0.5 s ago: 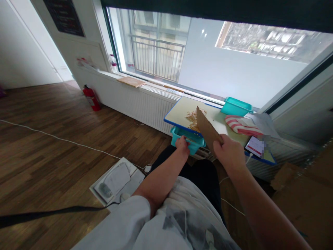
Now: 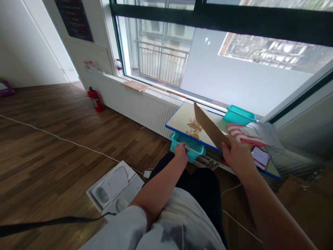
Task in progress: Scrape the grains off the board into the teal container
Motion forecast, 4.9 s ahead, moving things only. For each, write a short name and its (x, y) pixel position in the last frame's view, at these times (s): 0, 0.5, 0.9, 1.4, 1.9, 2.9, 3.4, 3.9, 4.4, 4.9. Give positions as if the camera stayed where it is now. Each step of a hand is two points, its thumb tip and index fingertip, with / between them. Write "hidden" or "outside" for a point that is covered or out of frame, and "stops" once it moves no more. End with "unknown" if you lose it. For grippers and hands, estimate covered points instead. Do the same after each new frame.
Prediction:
brown cardboard piece: (210, 128) (175, 113) (178, 120) (183, 126) (187, 131) (187, 132) (189, 132) (189, 136) (193, 137) (194, 128)
teal container with grains: (187, 147) (184, 144) (182, 141) (183, 143) (188, 147) (190, 148) (191, 148) stops
right hand: (223, 142)/(222, 136) (192, 106)/(188, 105) (197, 113)/(192, 113) (203, 118)/(197, 118) (208, 123)/(201, 123) (211, 127)/(204, 126) (209, 126)/(203, 124) (212, 128)/(205, 128) (215, 131)/(209, 129) (217, 126)/(212, 124)

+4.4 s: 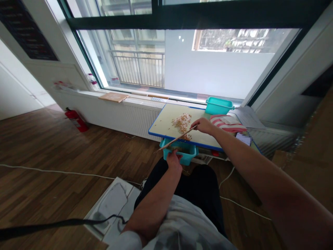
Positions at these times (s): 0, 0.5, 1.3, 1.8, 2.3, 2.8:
brown cardboard piece: (177, 139) (175, 130) (165, 110) (162, 122) (164, 135) (175, 144)
teal container with grains: (179, 151) (179, 150) (171, 146) (174, 147) (177, 148) (181, 151)
left hand: (176, 150)/(174, 151) (176, 150)/(174, 152) (169, 146)/(169, 148) (172, 147)/(172, 149) (173, 149)/(172, 150) (174, 151)/(171, 151)
right hand: (195, 128)/(190, 128) (196, 123)/(191, 122) (178, 108)/(175, 108) (179, 114)/(173, 114) (185, 121)/(177, 122) (196, 128)/(187, 129)

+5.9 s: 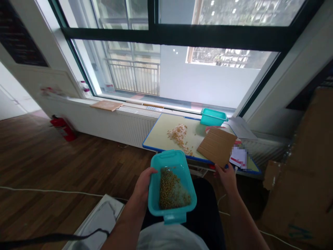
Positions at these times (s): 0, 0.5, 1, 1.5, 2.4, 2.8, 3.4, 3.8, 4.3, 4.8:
brown cardboard piece: (217, 147) (220, 148) (223, 133) (193, 145) (185, 150) (182, 151) (152, 135) (147, 145) (157, 162) (199, 117)
teal container with grains: hidden (176, 185) (174, 178) (176, 175) (182, 171) (181, 171) (171, 168) (159, 165) (167, 168) (167, 175)
right hand: (214, 164)/(222, 161) (225, 159)/(228, 158) (237, 158)/(239, 150) (217, 155)/(210, 148) (211, 165)/(204, 155) (209, 168)/(202, 158) (180, 140)/(172, 134) (169, 138)/(163, 138) (183, 147)/(176, 147) (212, 139)/(213, 135)

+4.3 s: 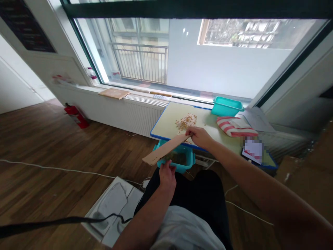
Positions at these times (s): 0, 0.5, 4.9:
brown cardboard piece: (165, 149) (214, 104) (219, 126)
teal container with grains: (176, 156) (174, 162) (190, 98)
empty teal container: (227, 108) (227, 108) (217, 192)
left hand: (171, 160)/(168, 160) (166, 162)/(164, 164) (164, 115)/(164, 115)
right hand: (194, 136)/(186, 136) (227, 129)/(228, 124) (215, 205)/(205, 192)

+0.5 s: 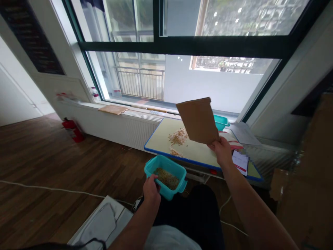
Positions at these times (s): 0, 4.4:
brown cardboard piece: (198, 121) (205, 140)
teal container with grains: (166, 176) (180, 116)
empty teal container: (221, 123) (201, 184)
left hand: (157, 176)/(155, 178) (157, 130)/(157, 130)
right hand: (211, 143)/(212, 139) (200, 218)/(190, 205)

